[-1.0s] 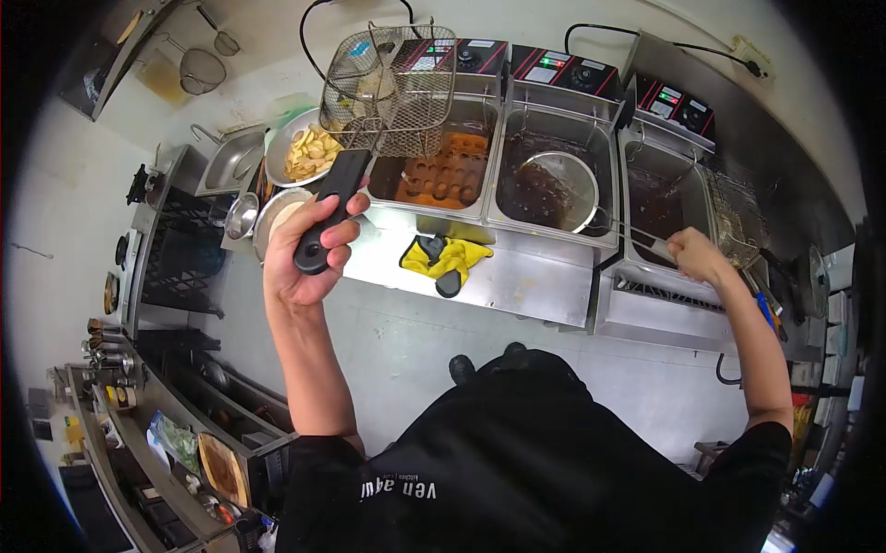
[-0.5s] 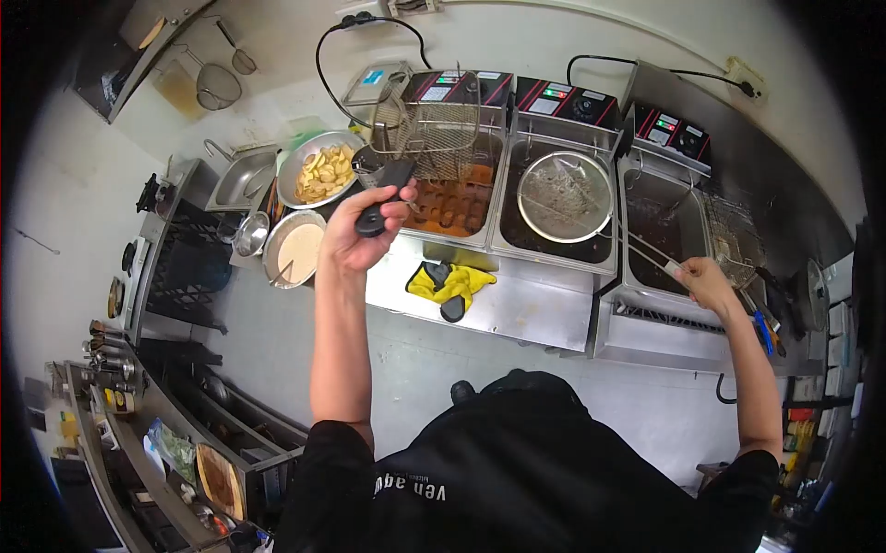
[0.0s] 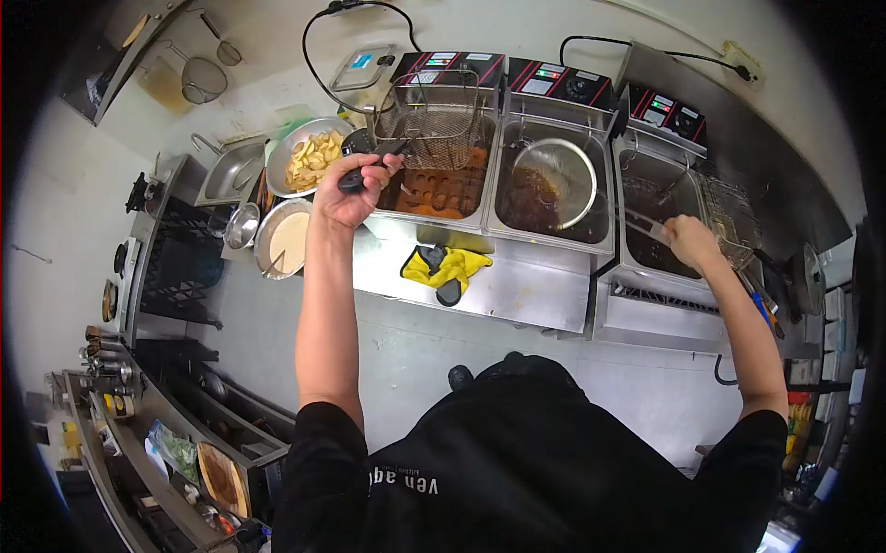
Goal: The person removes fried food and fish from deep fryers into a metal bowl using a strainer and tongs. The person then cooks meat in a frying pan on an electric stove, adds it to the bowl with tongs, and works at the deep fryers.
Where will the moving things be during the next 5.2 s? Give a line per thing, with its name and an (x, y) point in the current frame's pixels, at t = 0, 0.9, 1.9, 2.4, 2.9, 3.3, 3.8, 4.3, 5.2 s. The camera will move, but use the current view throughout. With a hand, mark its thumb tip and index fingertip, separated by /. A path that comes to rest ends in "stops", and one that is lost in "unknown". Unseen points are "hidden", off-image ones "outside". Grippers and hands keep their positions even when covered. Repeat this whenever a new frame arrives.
wire fryer basket with black handle: (436, 124) (437, 139) (436, 142) stops
round long-handled mesh strainer: (554, 184) (552, 198) (557, 175) (555, 178) (551, 201) (551, 213) (558, 176) (551, 193) (554, 213)
left hand: (369, 153)/(397, 155) (373, 170)/(395, 173) (379, 186)/(393, 186) (372, 190)/(391, 193) (357, 266)/(366, 262) (374, 294)/(376, 286) (386, 300)/(385, 291) (363, 255)/(345, 235) (378, 228)/(377, 207)
right hand: (669, 229)/(673, 237) (669, 296)/(676, 281) (663, 265)/(674, 260) (671, 238)/(676, 220) (679, 271)/(687, 263) (664, 259)/(677, 262) (659, 262)/(672, 258) (667, 246)/(676, 232) (651, 265)/(667, 268)

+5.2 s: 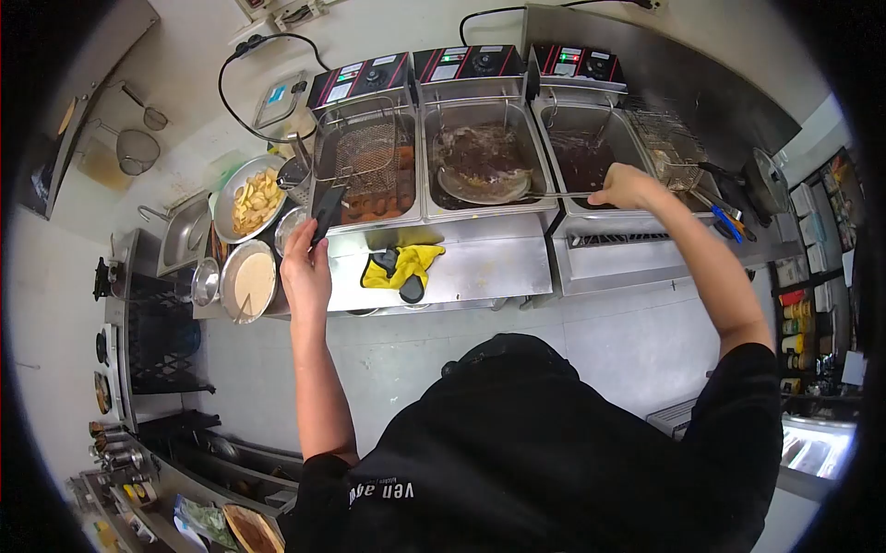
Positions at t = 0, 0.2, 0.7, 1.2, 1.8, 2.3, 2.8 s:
round long-handled mesh strainer: (485, 182) (481, 158) (491, 142) (492, 173) (485, 176) (476, 146) (509, 140)
left hand: (319, 241)/(313, 222) (320, 242)/(311, 222) (321, 242)/(309, 223) (308, 248)/(289, 231) (215, 284)/(194, 261) (231, 117)/(194, 74) (496, 48)/(491, 46)
right hand: (594, 203)/(612, 202) (585, 205)/(601, 201) (606, 186)/(617, 177) (616, 207)/(627, 198) (588, 205)/(607, 204) (593, 211)/(610, 206) (620, 199)/(631, 194)

